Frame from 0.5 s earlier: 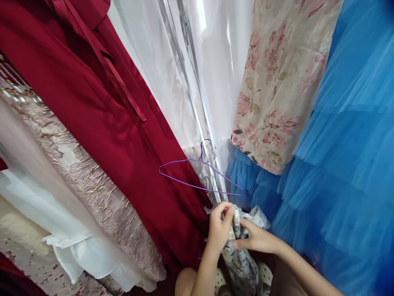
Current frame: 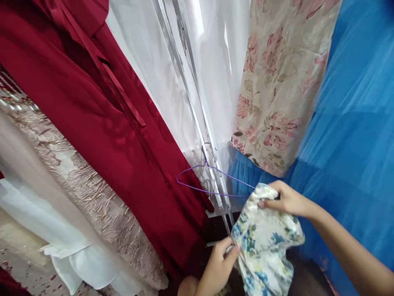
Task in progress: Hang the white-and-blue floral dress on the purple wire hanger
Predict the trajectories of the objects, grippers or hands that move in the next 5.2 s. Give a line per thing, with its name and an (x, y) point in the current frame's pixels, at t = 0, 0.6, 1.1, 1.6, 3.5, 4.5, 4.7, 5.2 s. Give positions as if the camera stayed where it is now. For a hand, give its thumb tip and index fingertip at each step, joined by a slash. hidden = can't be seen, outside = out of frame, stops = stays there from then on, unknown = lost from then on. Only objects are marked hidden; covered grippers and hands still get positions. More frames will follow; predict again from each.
white-and-blue floral dress: (265, 243) (230, 225) (222, 209) (229, 217) hidden (220, 226) (224, 224) (234, 217)
purple wire hanger: (211, 178) (211, 178) (204, 178) (207, 180) hidden (221, 184) (226, 180) (226, 180)
left hand: (240, 248)/(243, 243) (172, 215)/(176, 216) (170, 183)/(176, 182) (180, 176)/(179, 170) unknown
right hand: (259, 207)/(265, 206) (228, 179)/(227, 177) (229, 177)/(221, 178) (237, 176)/(232, 180) unknown

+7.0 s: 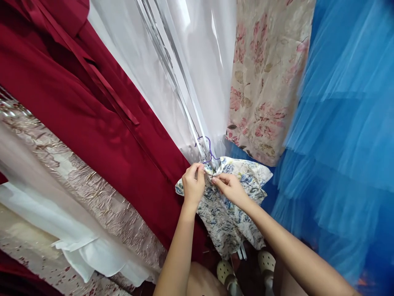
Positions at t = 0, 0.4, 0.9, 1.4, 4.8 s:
white-and-blue floral dress: (229, 204) (229, 191) (244, 208) (253, 245) hidden
left hand: (202, 166)/(205, 169) (169, 178)/(173, 183) (211, 200)/(214, 203) (240, 216)/(245, 217) unknown
right hand: (213, 179)/(216, 187) (221, 199)/(224, 208) (260, 212)/(263, 222) (240, 237)/(233, 230) (274, 269)/(261, 260)

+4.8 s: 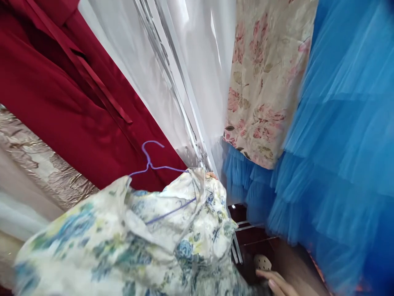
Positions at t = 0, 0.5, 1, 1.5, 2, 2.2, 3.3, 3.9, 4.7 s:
white-and-blue floral dress: hidden (203, 234) (206, 232) (209, 220) (210, 222) (212, 215) (216, 212) (230, 210) (242, 255)
right hand: (272, 278)/(258, 268) (249, 265)/(245, 270) (222, 237)/(226, 238) (222, 232)/(227, 237) (218, 240)/(227, 251) (216, 240)/(225, 251) (205, 190)/(211, 195) (226, 232)/(235, 239) (250, 213)/(259, 222)

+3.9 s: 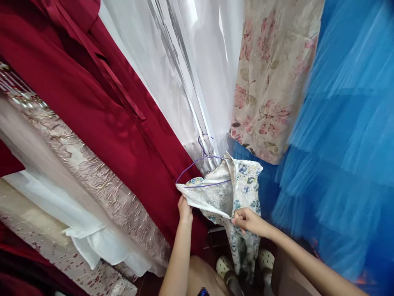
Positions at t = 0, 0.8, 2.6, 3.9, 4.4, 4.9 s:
white-and-blue floral dress: (235, 201) (246, 239) (228, 202) (220, 218) (223, 219) (229, 213)
purple wire hanger: (209, 170) (209, 170) (207, 164) (225, 174) (217, 175) (216, 168)
left hand: (190, 192)/(191, 192) (240, 227)/(241, 225) (182, 170)/(183, 171) (266, 168)/(277, 187) (263, 170)/(272, 171) (212, 228)/(217, 223)
right hand: (231, 221)/(239, 227) (254, 203)/(262, 210) (242, 162)/(239, 174) (284, 232)/(267, 229) (280, 230)/(266, 228) (250, 231)/(245, 229)

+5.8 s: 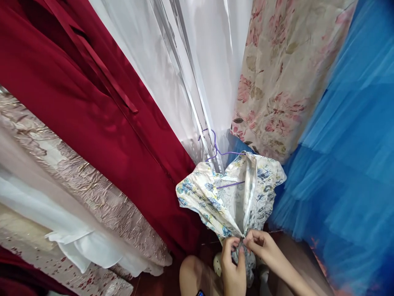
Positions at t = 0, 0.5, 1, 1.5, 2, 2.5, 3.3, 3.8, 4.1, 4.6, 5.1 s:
white-and-blue floral dress: (233, 206) (232, 206) (232, 208) (233, 206) (232, 209) (230, 210) (234, 198) (237, 206) (237, 207) (240, 202) (244, 205)
left hand: (240, 248)/(240, 242) (244, 249)/(247, 243) (243, 248)/(245, 256) (240, 249)/(244, 255) (243, 246)/(247, 252) (244, 247)/(247, 253) (192, 159)/(196, 162) (213, 171)/(214, 177) (213, 171)/(215, 176) (184, 163)/(187, 165) (198, 196)/(199, 201)
right hand: (243, 241)/(248, 250) (244, 241)/(250, 253) (243, 247)/(251, 253) (239, 244)/(246, 255) (226, 189)/(236, 202) (221, 166)/(226, 175) (221, 185)/(227, 192) (217, 176)/(220, 180) (219, 176)/(222, 185) (219, 188)/(230, 197) (251, 203)/(250, 212)

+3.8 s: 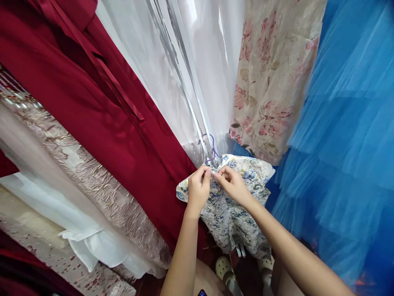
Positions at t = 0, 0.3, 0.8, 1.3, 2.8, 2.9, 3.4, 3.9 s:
white-and-blue floral dress: (233, 201) (232, 202) (236, 199) (242, 204) (244, 231) (242, 229) (225, 207) (226, 209)
purple wire hanger: (217, 162) (217, 162) (217, 162) (217, 162) (217, 162) (217, 162) (220, 165) (223, 168)
left hand: (211, 171)/(212, 176) (211, 171)/(213, 176) (185, 165)/(188, 166) (198, 197)/(200, 201) (207, 228)/(205, 231) (202, 224)/(195, 231) (183, 179)/(185, 179) (195, 173)/(200, 173)
right hand: (214, 175)/(218, 179) (216, 175)/(219, 183) (217, 187)/(227, 195) (247, 201)/(246, 210) (258, 198)/(252, 192) (255, 192)/(247, 177) (236, 182)/(232, 173) (238, 188)/(231, 183)

